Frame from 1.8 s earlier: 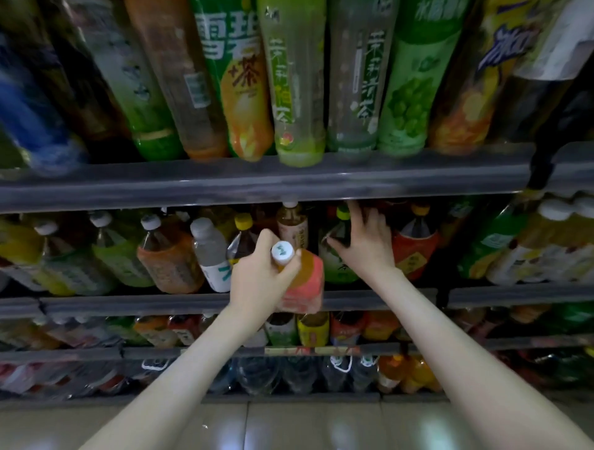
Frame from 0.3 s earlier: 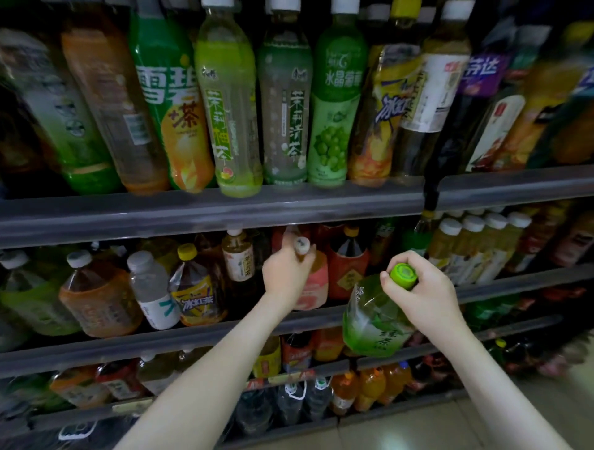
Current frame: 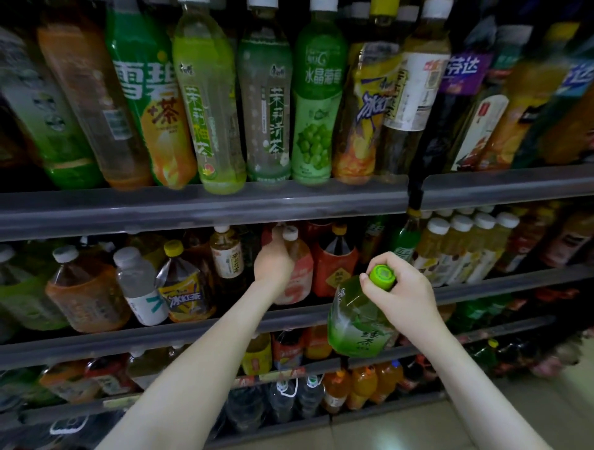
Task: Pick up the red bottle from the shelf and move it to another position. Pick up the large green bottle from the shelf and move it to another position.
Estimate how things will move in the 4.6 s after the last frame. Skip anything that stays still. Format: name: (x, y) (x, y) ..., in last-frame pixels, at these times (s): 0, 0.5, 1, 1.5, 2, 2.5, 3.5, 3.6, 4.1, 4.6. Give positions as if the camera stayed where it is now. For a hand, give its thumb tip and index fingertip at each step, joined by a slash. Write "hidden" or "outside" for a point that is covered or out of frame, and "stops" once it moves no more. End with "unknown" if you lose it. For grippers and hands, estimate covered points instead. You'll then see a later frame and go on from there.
large green tea bottle with green cap: (360, 315) (232, 353) outside outside outside outside outside outside (59, 361) (49, 357)
orange-label tea bottle with white cap: (85, 292) (85, 292) (85, 292) (85, 292) (85, 292) (85, 292) (85, 292) (85, 292) (96, 299) (47, 309)
left hand: (293, 239)/(279, 229) (160, 317)/(158, 300) outside outside outside (4, 274)/outside (26, 371)/(50, 287) (32, 348)/(53, 281) (90, 262)/(80, 236) (30, 283)/(3, 284)
right hand: (360, 277)/(369, 280) (230, 317)/(238, 312) (25, 349)/(30, 343) outside outside (26, 308)/(33, 306) outside (23, 293)/(26, 294) (99, 307)/(106, 306) (93, 307)/(97, 305)

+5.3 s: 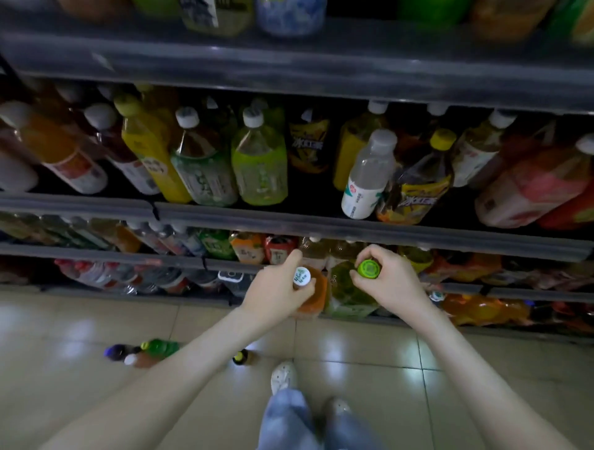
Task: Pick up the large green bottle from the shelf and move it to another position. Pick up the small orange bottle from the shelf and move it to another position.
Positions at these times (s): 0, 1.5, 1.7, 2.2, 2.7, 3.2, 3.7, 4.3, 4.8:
large green tea bottle with green cap: (351, 289) (336, 354) (342, 359) stops
orange-label tea bottle with white cap: (311, 290) (309, 357) (302, 365) stops
dark-green-label tea bottle with white cap: (202, 162) (202, 162) (202, 162) (202, 162) (202, 162) (202, 162) (202, 162) (206, 170) (187, 182)
left hand: (314, 278)/(299, 267) (309, 351)/(302, 340) (297, 329)/(291, 318) (176, 248)/(174, 225) (107, 178)/(95, 125) (108, 149)/(100, 100) (97, 146)/(93, 107) (152, 176)/(144, 120) (182, 208)/(163, 144)
right hand: (349, 275)/(357, 270) (331, 352)/(333, 329) (318, 327)/(317, 304) (227, 241)/(232, 199) (144, 172)/(129, 113) (177, 166)/(171, 109) (172, 164)/(170, 109) (175, 145)/(189, 107) (143, 157)/(152, 151)

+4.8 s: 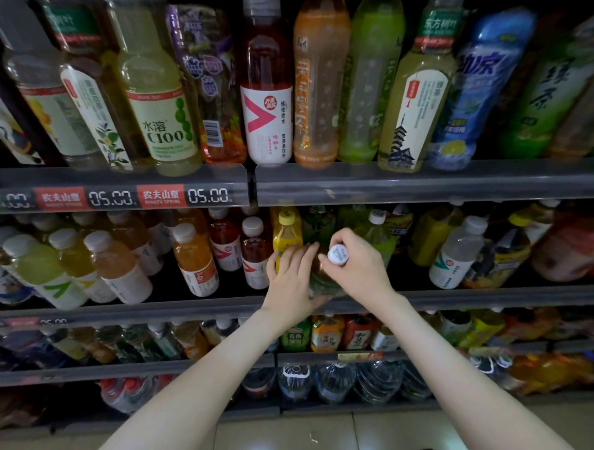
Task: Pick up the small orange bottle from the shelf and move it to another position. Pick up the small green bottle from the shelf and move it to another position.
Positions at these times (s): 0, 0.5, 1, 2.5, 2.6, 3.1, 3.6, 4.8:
large green tea bottle with green cap: outside outside outside outside outside outside outside (371, 270)
dark-green-label tea bottle with white cap: (327, 274) (398, 305) (480, 283) outside outside outside stops
left hand: (332, 297)/(313, 245) (411, 330)/(390, 269) (534, 306)/(475, 260) outside outside outside outside (351, 301)/(334, 253)
right hand: (320, 256)/(333, 251) (395, 271)/(412, 269) (542, 261)/(543, 233) outside outside outside outside (377, 278)/(395, 264)

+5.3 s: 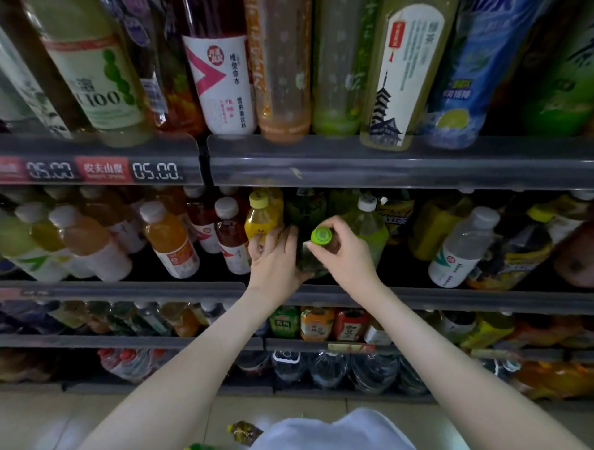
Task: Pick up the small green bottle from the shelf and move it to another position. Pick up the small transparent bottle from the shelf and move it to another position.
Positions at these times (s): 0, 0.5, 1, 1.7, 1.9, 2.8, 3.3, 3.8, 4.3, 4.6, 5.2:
large green tea bottle with green cap: (314, 252) (315, 235) (308, 241) stops
small clear bottle with white label: (462, 248) (462, 248) (462, 248) (456, 296) (463, 321) outside outside outside stops
small iced tea bottle with yellow cap: (245, 432) (245, 432) (245, 432) (245, 432) (245, 432) (245, 432) (245, 432) (255, 438) outside outside outside
left hand: (312, 277)/(287, 231) (295, 268)/(293, 223) (298, 261)/(303, 221) (450, 319)/(445, 270) (472, 356)/(438, 305) outside outside outside outside outside (308, 415)/(303, 401)
right hand: (306, 243)/(317, 233) (343, 241)/(379, 209) (367, 243)/(398, 211) (456, 299)/(454, 272) (475, 315)/(483, 294) outside outside/(296, 429) outside/(258, 442) outside outside (323, 407)/(324, 382)

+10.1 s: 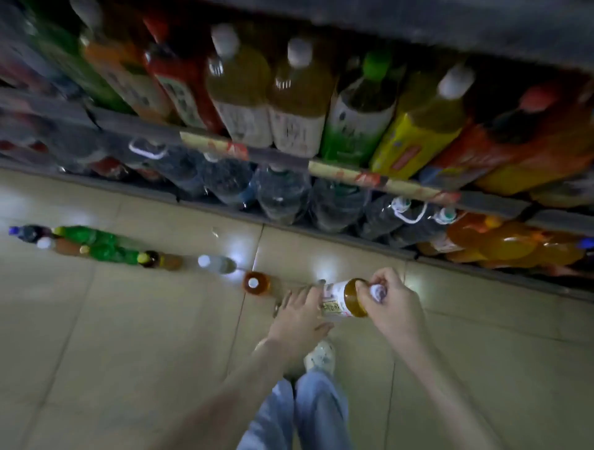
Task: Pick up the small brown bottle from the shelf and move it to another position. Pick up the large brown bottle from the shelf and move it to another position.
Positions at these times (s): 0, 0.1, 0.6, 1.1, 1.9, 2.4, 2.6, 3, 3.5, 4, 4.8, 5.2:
dark-green-label tea bottle with white cap: (279, 309) (279, 309) (288, 309) (303, 338) hidden hidden hidden hidden hidden hidden hidden hidden
small brown tea bottle with white label: (345, 298) (338, 299) (324, 296) (335, 297) (335, 297) (335, 297) (335, 297) (335, 297) (335, 297) (335, 297) hidden hidden
left hand: (330, 322)/(322, 283) (310, 324)/(310, 291) (286, 320)/(291, 303) (308, 343)/(304, 318) unknown
right hand: (356, 286)/(371, 286) (335, 296)/(348, 295) (321, 298)/(329, 289) (315, 378)/(326, 293) unknown

